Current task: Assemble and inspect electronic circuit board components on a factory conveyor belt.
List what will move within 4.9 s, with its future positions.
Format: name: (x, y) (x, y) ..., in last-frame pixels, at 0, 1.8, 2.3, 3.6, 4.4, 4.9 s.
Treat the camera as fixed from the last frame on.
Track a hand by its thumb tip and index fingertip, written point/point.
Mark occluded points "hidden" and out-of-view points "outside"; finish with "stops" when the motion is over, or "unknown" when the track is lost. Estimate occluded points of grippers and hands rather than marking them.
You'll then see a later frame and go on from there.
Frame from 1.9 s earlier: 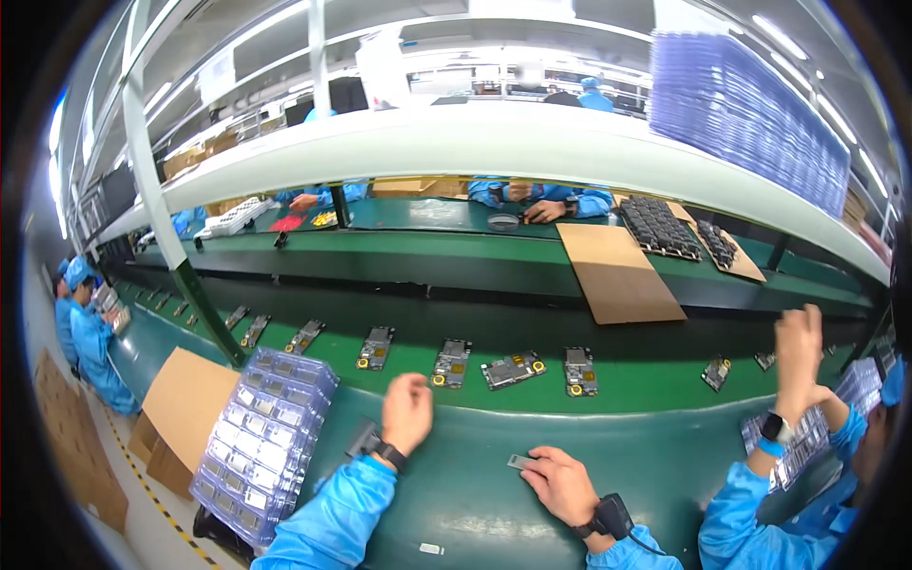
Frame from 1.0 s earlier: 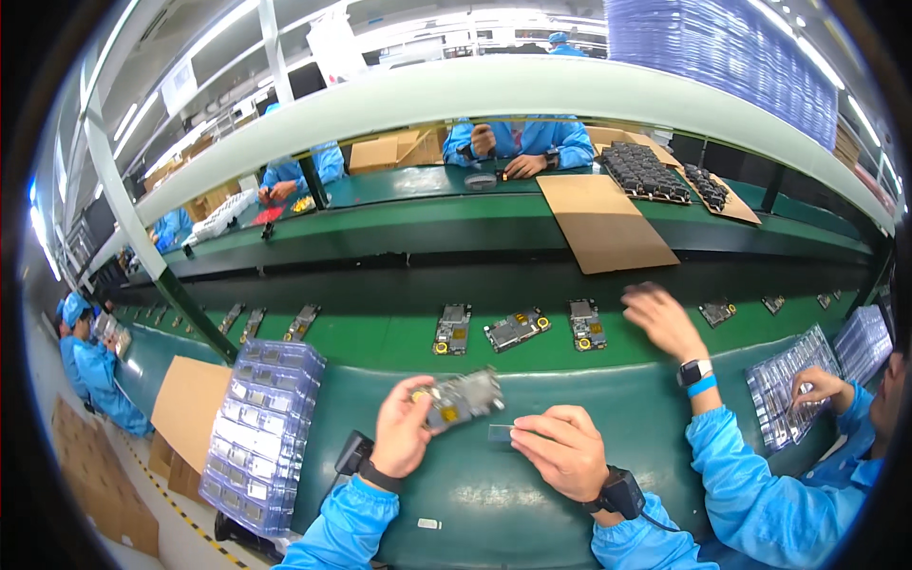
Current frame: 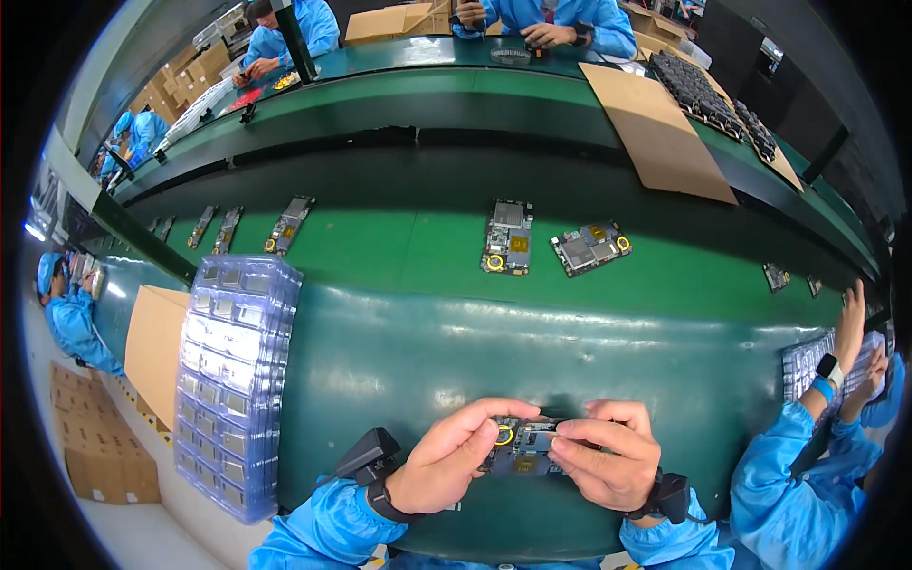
circuit board with yellow ring: (524, 446) (510, 440) (511, 437) (510, 456) (493, 475) (486, 403)
small metal shield cover: (537, 440) (515, 440) (513, 442) (502, 444) (500, 459) (515, 375)
left hand: (493, 422)/(527, 410) (499, 439)/(509, 409) (490, 442)/(498, 417) (490, 442)/(504, 409) (498, 444)/(511, 419) (433, 343)/(419, 312)
right hand: (558, 454)/(553, 444) (538, 456)/(531, 442) (535, 454)/(533, 436) (514, 451)/(509, 449) (508, 467)/(525, 475) (526, 379)/(529, 396)

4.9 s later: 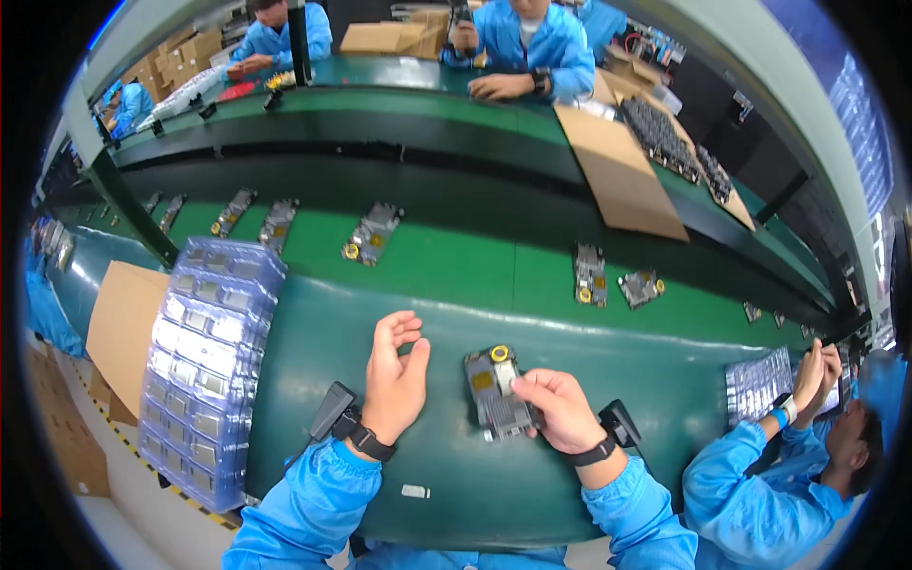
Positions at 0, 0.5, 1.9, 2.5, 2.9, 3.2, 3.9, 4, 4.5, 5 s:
circuit board with yellow ring: (499, 392) (593, 263) stops
circuit board with yellow ring: (372, 234) (372, 234) (430, 238) (550, 411) (538, 408) stops
small metal shield cover: hidden hidden (524, 389) (530, 412) (524, 427) (522, 428) stops
left hand: (429, 345)/(416, 316) (430, 336)/(421, 314) (431, 266)/(398, 249) (489, 394)/(495, 380) (497, 417)/(513, 399) (499, 421)/(517, 404) (500, 421)/(517, 405) (500, 422)/(517, 406) (501, 432)/(501, 414) (503, 430)/(503, 414)
right hand: (517, 381)/(518, 396) (469, 337)/(464, 328) (537, 399)/(534, 390) (539, 434)/(543, 424) (534, 447)/(537, 436) (533, 451)/(534, 438) (533, 453)/(535, 440) (533, 453)/(534, 440) (527, 457)/(528, 443) (529, 452)/(533, 434)

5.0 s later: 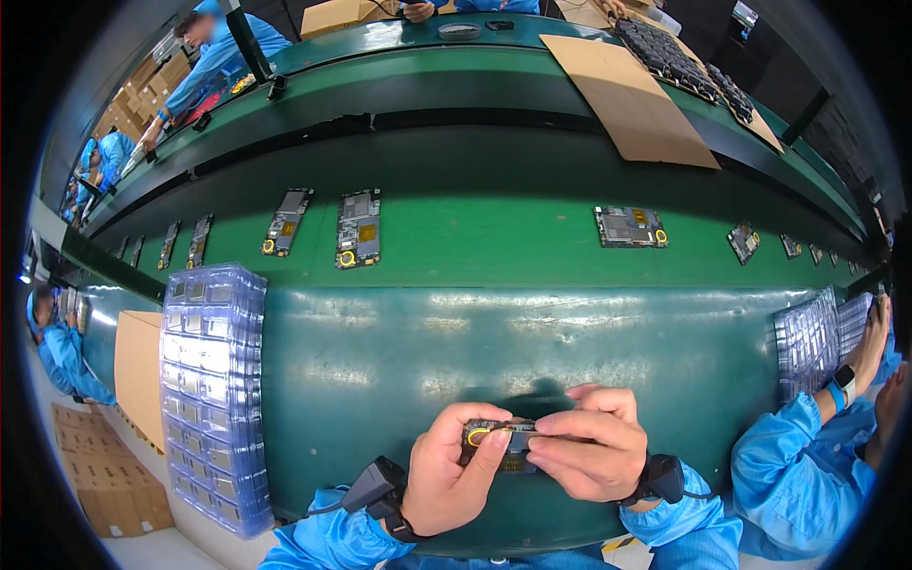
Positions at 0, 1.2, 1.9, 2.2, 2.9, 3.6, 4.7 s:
circuit board with yellow ring: (513, 443) (515, 438) (522, 435) (522, 439) (522, 449) (515, 443) (640, 220)
left hand: (501, 436)/(501, 416) (506, 442)/(497, 421) (513, 432)/(506, 402) (510, 441)/(506, 406) (506, 437)/(515, 394) (505, 433)/(512, 406) (509, 333)/(497, 303)
right hand: (536, 456)/(534, 441) (536, 442)/(550, 426) (538, 438)/(538, 405) (537, 441)/(533, 417) (547, 437)/(532, 416) (541, 440)/(546, 439) (299, 399)/(285, 383)

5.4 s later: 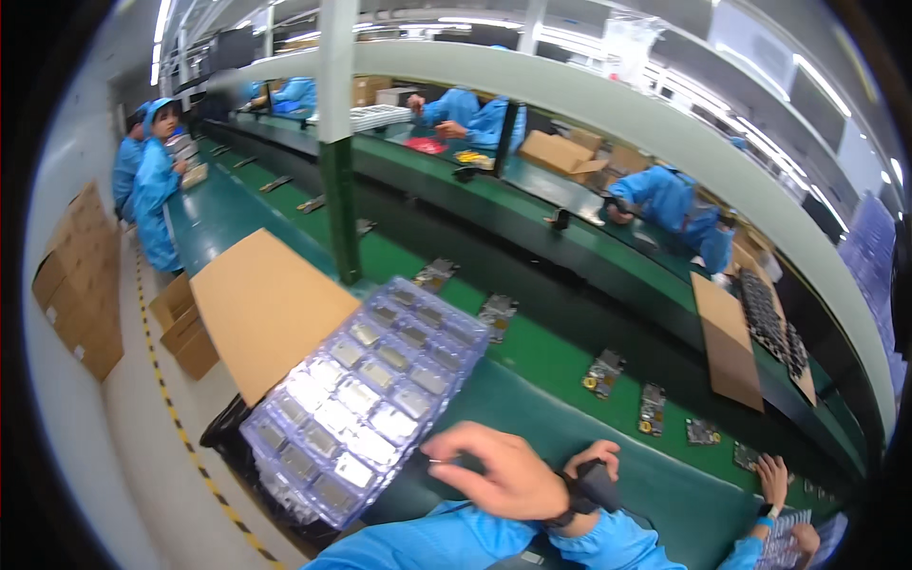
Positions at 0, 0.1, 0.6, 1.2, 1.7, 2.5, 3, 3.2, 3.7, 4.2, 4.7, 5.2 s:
circuit board with yellow ring: (604, 372) (604, 372) (622, 375) (624, 487) (643, 525) (631, 531) (621, 536) (616, 537) (611, 540) (603, 541) (595, 539) (654, 451)
small metal shield cover: (433, 460) (577, 452) (640, 505) (644, 514) (633, 527) (636, 528) (633, 530) (629, 531) (633, 531) (628, 531) (622, 526) (685, 449)
left hand: (617, 463)/(619, 449) (601, 456)/(612, 448) (609, 394)/(593, 369) (598, 461)/(597, 451) (625, 519)/(629, 509) (617, 534)/(633, 511) (623, 530)/(626, 513) (621, 528)/(624, 512) (620, 531)/(624, 514) (621, 530)/(619, 515) (616, 528)/(620, 508) (600, 477)/(598, 446)
right hand: (441, 463)/(439, 455) (570, 471)/(574, 449) (641, 516)/(642, 504) (642, 530)/(653, 519) (632, 543)/(645, 531) (632, 545)/(646, 533) (631, 545)/(644, 534) (623, 547)/(638, 536) (636, 542)/(653, 527) (634, 535)/(646, 521) (626, 539)/(630, 527) (677, 465)/(671, 462)

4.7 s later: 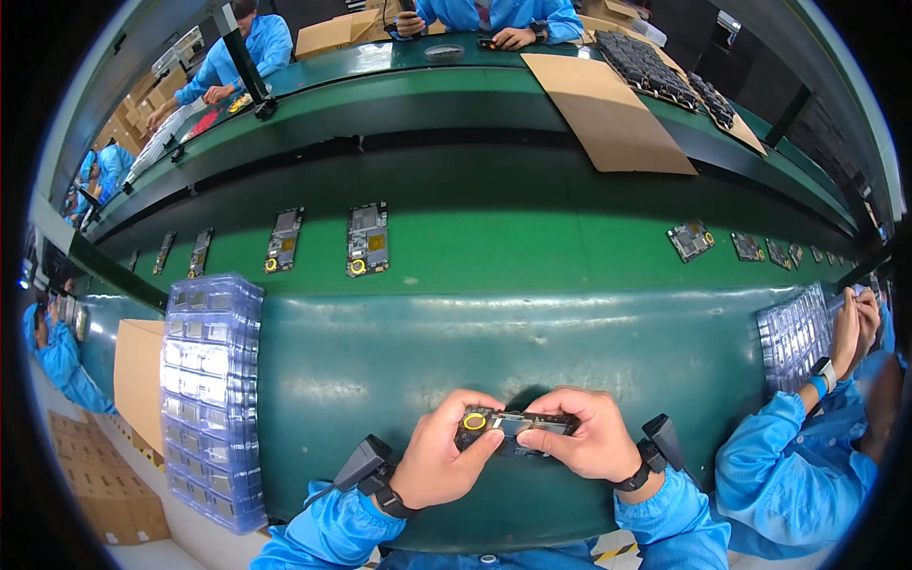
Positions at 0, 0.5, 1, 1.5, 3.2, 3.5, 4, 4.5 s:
circuit board with yellow ring: (516, 430) (545, 283) (658, 221) stops
circuit board with yellow ring: (285, 239) (285, 239) (285, 239) (285, 239) (330, 234) (381, 273) (531, 428) (519, 431)
small metal shield cover: (509, 425) (567, 272) hidden hidden hidden hidden hidden hidden
small metal shield cover: hidden hidden hidden hidden (566, 387) (572, 369) (535, 422) (530, 424)
left hand: (498, 433)/(491, 403) (457, 364)/(437, 325) (487, 340)/(482, 312) (505, 330)/(497, 303) (334, 253)/(308, 226) (347, 279)/(347, 262) (505, 433)/(518, 390) (507, 443)/(517, 402)
right hand: (525, 440)/(526, 420) (565, 299)/(557, 298) (339, 360)/(332, 343) (228, 484)/(227, 468) (577, 395)/(570, 385) (578, 391)/(576, 378) (554, 442)/(549, 435) (548, 447)/(546, 435)

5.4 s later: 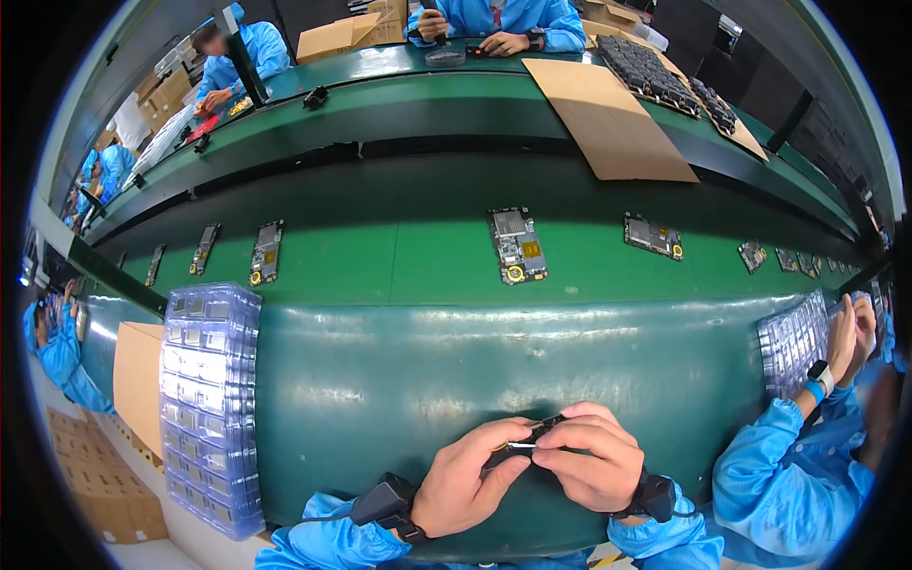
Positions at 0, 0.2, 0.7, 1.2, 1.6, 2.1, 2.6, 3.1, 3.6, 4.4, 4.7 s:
circuit board with yellow ring: (524, 440) (529, 437) (517, 446) (510, 454) (509, 453) (510, 453) (509, 450) (506, 454) (521, 449) (506, 462) (497, 227)
left hand: (521, 456)/(523, 429) (518, 449)/(517, 431) (491, 440)/(506, 421) (492, 455)/(506, 429) (494, 457)/(507, 431) (492, 458)/(504, 431) (500, 452)/(501, 433) (496, 456)/(494, 436) (505, 464)/(507, 440) (496, 437)/(505, 389) (432, 342)/(412, 313)
right hand: (552, 457)/(539, 453) (545, 458)/(536, 453) (540, 461)/(542, 448) (535, 470)/(536, 457) unknown

